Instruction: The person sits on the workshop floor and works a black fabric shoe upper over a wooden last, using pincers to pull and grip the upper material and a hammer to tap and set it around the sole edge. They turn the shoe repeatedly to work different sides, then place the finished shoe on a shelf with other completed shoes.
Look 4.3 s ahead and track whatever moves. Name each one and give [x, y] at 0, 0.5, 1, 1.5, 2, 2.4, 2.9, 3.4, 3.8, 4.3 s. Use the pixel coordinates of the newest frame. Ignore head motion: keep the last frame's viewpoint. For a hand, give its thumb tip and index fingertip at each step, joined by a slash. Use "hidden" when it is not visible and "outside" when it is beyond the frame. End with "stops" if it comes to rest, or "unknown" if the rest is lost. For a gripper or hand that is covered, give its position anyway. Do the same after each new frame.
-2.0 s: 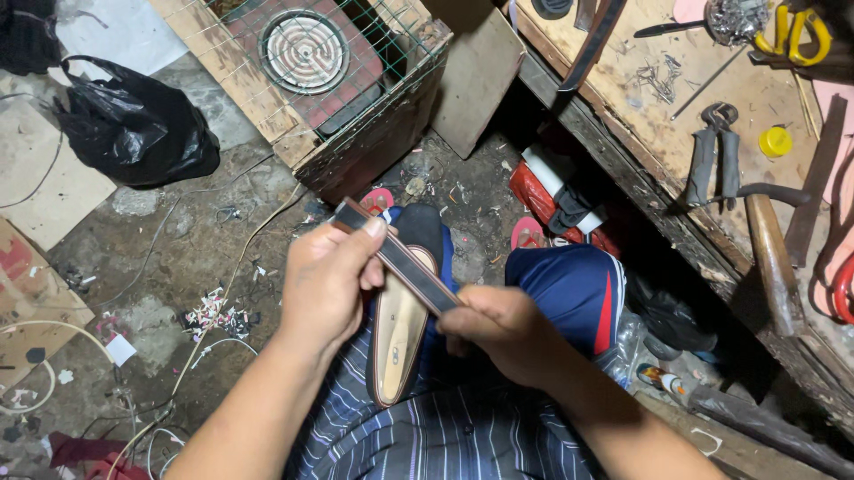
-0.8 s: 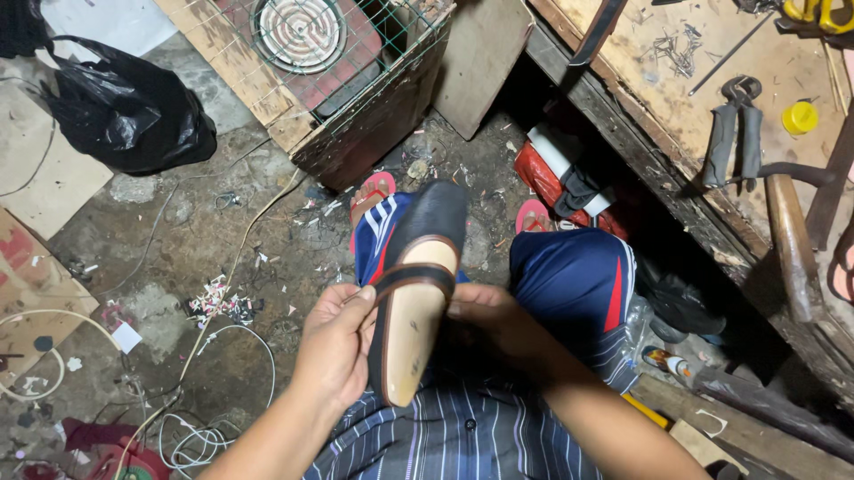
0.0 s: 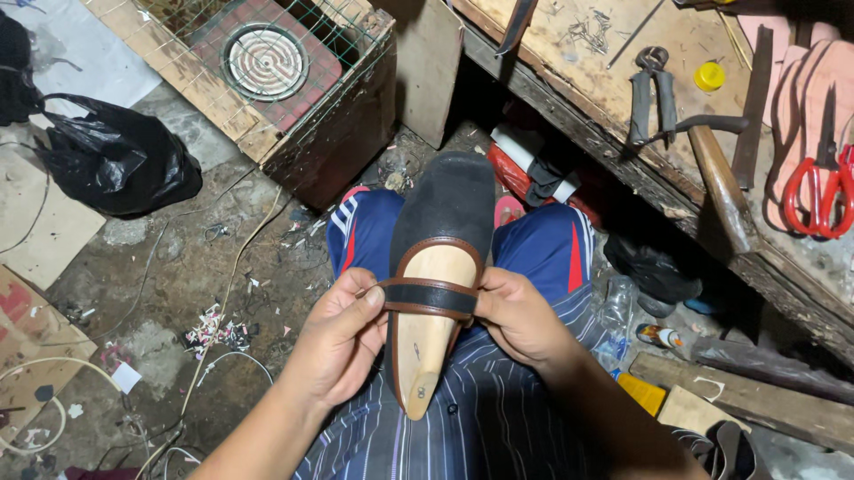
black shoe on wooden last: [438, 277] [472, 301] [451, 254] [444, 254] [446, 251] [445, 250] [454, 253] stops
black strap with brown edges: [428, 297] [456, 326] [442, 229] [442, 231] [451, 235] [451, 231] [449, 262] [448, 262] [449, 259] [447, 250]
left hand: [377, 290]/[376, 289] [397, 302]/[441, 288] [440, 288]/[433, 224] [443, 284]/[435, 219] [448, 284]/[443, 232] [448, 282]/[439, 238] [436, 263]/[430, 257] [437, 265]/[425, 261] [439, 269]/[432, 248] [442, 267]/[435, 258]
right hand: [468, 300]/[453, 289] [472, 298]/[463, 271] [474, 310]/[468, 296] [459, 232]/[452, 224] [480, 242]/[461, 233] [475, 255]/[454, 238] [478, 254]/[454, 239] [469, 260]/[453, 240] [456, 274]/[453, 248] [453, 262]/[457, 254]

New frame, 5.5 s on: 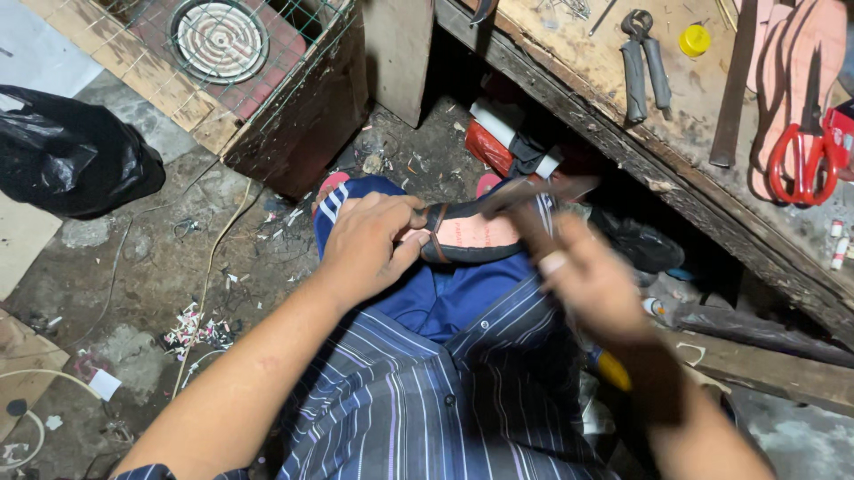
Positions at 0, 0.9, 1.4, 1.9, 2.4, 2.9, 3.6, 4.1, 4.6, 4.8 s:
black shoe on wooden last: [447, 232] [443, 230] [441, 231] [436, 238] [442, 235] [440, 238] [453, 237] [428, 245] [410, 224] [415, 266]
black strap with brown edges: [435, 235] [432, 232] [434, 229] [431, 248] [435, 248] [435, 249] [435, 250] [434, 250] [423, 225] [405, 264]
wooden-handled hammer: [542, 245] [497, 266] [490, 256] [505, 264] [487, 260] [509, 272] [699, 166] [719, 142] [722, 153] [722, 153]
left hand: [421, 239]/[414, 227] [418, 235]/[411, 205] [438, 268]/[429, 211] [438, 265]/[425, 212] [436, 274]/[413, 202] [430, 275]/[428, 211] [448, 274]/[451, 202] [405, 261]/[453, 244] [392, 239]/[439, 218] [331, 212]/[390, 194]
right hand: [556, 260]/[547, 219] [500, 291]/[501, 250] [502, 290]/[502, 239] [505, 298]/[509, 249] [477, 278]/[488, 248] [502, 298]/[508, 270] [668, 205]/[716, 168] [682, 172]/[727, 151] [450, 356]/[473, 256] [487, 335]/[465, 270]

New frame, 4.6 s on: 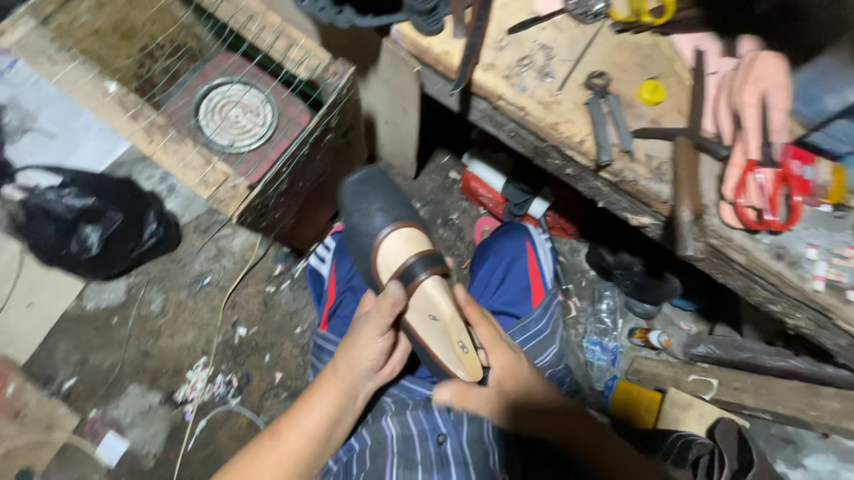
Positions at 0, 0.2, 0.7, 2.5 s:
black shoe on wooden last: [407, 269] [413, 309] [411, 313] hidden
black strap with brown edges: [419, 269] [404, 307] [396, 307] hidden
left hand: [389, 284]/[434, 262] [333, 262]/[388, 242] [347, 250]/[412, 261] [360, 214]/[347, 197]
right hand: [452, 396]/[470, 296] [485, 372]/[462, 310] [461, 350]/[448, 299] unknown

